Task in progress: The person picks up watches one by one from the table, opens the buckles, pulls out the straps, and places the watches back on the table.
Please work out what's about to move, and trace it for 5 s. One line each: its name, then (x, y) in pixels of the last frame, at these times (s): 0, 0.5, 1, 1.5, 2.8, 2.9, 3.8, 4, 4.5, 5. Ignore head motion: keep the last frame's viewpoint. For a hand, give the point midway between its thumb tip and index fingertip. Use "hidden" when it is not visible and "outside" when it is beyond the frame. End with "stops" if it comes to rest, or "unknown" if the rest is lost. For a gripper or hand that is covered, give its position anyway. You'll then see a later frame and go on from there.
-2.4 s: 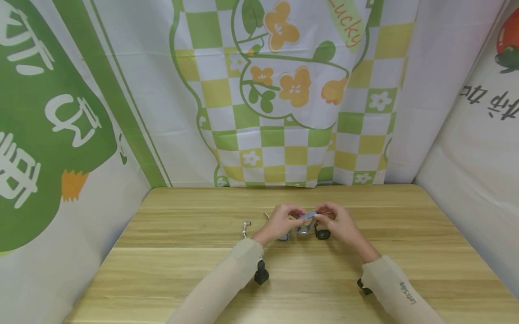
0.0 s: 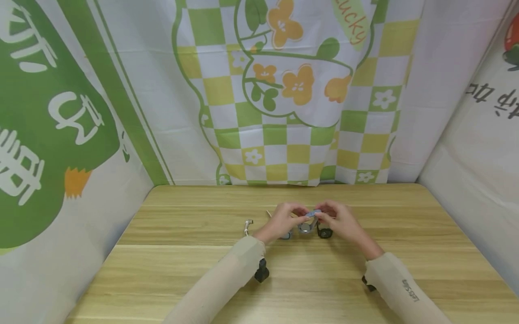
right hand: (307, 211) (309, 211) (309, 211) (311, 211) (311, 207) (312, 206) (316, 205) stops

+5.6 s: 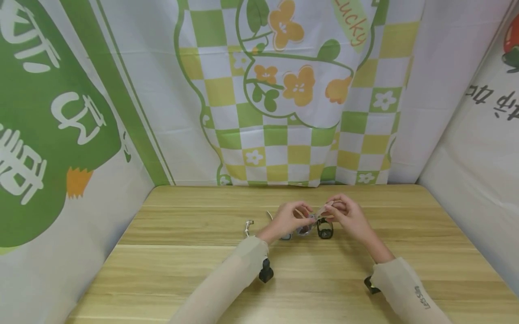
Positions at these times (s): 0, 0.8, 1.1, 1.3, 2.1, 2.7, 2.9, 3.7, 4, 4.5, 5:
light blue watch: (306, 227) (309, 227) (308, 228) (308, 228) (308, 228) (310, 227) (311, 226) (311, 217) (312, 218) stops
left hand: (306, 215) (308, 215) (309, 217) (309, 218) (310, 215) (306, 214) (305, 214) (302, 207) stops
right hand: (318, 204) (317, 205) (317, 204) (317, 204) (316, 205) (318, 202) (315, 206) (308, 217) (309, 217) (312, 217) (309, 213)

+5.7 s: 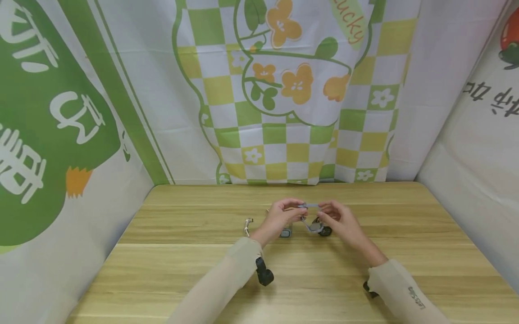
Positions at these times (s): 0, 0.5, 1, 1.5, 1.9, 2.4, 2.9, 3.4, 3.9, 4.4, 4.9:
light blue watch: (314, 221) (313, 224) (310, 225) (309, 229) (308, 233) (306, 234) (306, 234) (305, 230) stops
right hand: (310, 208) (306, 209) (308, 208) (310, 207) (307, 208) (306, 209) (304, 206) (301, 203) stops

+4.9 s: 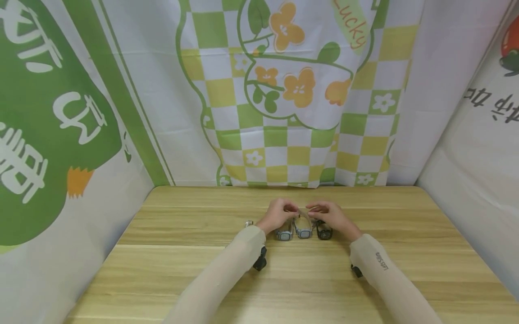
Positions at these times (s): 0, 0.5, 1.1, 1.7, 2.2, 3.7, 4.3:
left hand: (291, 211) (296, 210) (308, 213) (314, 216) (314, 218) (314, 215) (317, 212)
right hand: (300, 209) (308, 209) (320, 215) (319, 218) (318, 220) (321, 216) (323, 213)

